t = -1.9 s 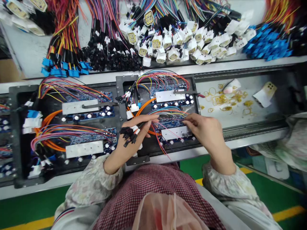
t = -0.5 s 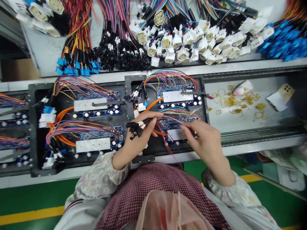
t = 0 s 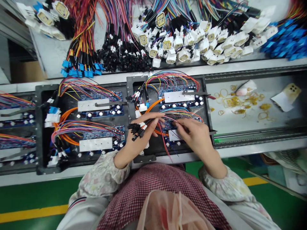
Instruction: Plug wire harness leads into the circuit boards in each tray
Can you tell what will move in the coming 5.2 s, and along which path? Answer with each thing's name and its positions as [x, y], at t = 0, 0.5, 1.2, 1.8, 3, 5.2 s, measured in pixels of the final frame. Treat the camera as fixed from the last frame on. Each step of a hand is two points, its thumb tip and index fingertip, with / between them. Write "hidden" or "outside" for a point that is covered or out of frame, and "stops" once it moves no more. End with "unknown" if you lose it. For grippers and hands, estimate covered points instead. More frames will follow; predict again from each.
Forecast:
left hand: [161, 119]/[165, 115] [160, 119]/[163, 116] [160, 119]/[164, 115] [160, 118]/[164, 115] [160, 117]/[163, 114] [94, 62]/[90, 59]
right hand: [177, 124]/[173, 124] [181, 129]/[177, 128] [178, 129]/[177, 126] [185, 127]/[183, 127] [197, 122]/[193, 121] [194, 137]/[190, 132]

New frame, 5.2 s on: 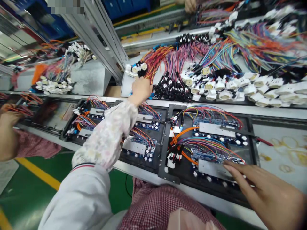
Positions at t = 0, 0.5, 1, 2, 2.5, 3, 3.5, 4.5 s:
wire harness with blue connector: hidden hidden [213, 129] [182, 146] [179, 145] [176, 144] [178, 146] [180, 143]
left hand: [154, 91]/[151, 88] [139, 80]/[139, 81] [199, 124]/[206, 123] [193, 150]/[195, 151] [196, 151]/[198, 149] [192, 147]/[195, 144] [191, 148]/[194, 145] [190, 146]/[192, 142]

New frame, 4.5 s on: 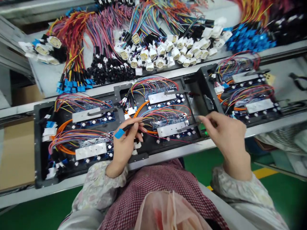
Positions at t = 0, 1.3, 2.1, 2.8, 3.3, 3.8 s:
black tray with wired circuit boards: [158, 116] [158, 116] [158, 116] [161, 122] [140, 137] [51, 164]
black tray with wired circuit boards: [78, 137] [78, 137] [78, 137] [78, 137] [56, 156] outside
black tray with wired circuit boards: [242, 91] [242, 91] [242, 91] [242, 91] [242, 91] [148, 121]
left hand: [140, 124]/[142, 119] [142, 126]/[143, 124] [146, 137]/[149, 129] [155, 155]/[156, 140] [133, 159]/[138, 145] [132, 171]/[111, 159]
right hand: [196, 120]/[201, 126] [187, 135]/[189, 135] [190, 119]/[187, 119] [236, 128]/[238, 135] unknown

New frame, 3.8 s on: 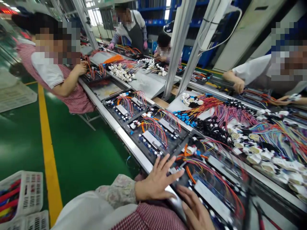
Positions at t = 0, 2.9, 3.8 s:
black tray with wired circuit boards: [157, 133] hidden [162, 111]
black tray with wired circuit boards: [211, 182] [132, 102] [132, 102]
left hand: [174, 195]/[180, 169] outside [190, 166]/[197, 153]

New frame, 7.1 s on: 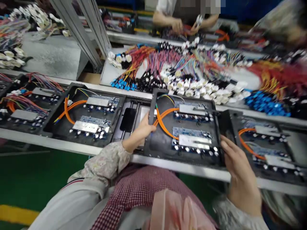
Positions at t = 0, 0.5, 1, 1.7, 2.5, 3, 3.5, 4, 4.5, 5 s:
wire harness with white connectors: hidden hidden hidden [225, 80] [185, 95] [156, 105] [151, 103] [146, 100] [146, 96] [145, 101]
black tray with boards and orange cables: [185, 128] [167, 127] [167, 127] [159, 128] stops
left hand: [156, 130]/[158, 112] [141, 131]/[144, 115] [141, 131]/[144, 114] [142, 120]/[139, 98] [157, 114]/[165, 107] [164, 103]/[166, 107] [159, 101]/[162, 102] [154, 96]/[155, 96] stops
right hand: [221, 141]/[218, 136] [198, 142]/[196, 138] [198, 142]/[196, 137] [221, 79]/[218, 74] unknown

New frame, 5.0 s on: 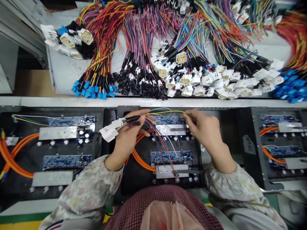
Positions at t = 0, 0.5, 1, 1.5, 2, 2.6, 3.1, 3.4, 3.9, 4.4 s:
right hand: [185, 116]/[184, 116] [178, 128]/[179, 123] [183, 120]/[181, 119] [182, 118]/[180, 118] [179, 117]/[179, 119] [181, 117]/[181, 117] [177, 118]/[174, 118] [175, 118]/[173, 119] [165, 120]/[162, 119] [161, 120]/[158, 120]

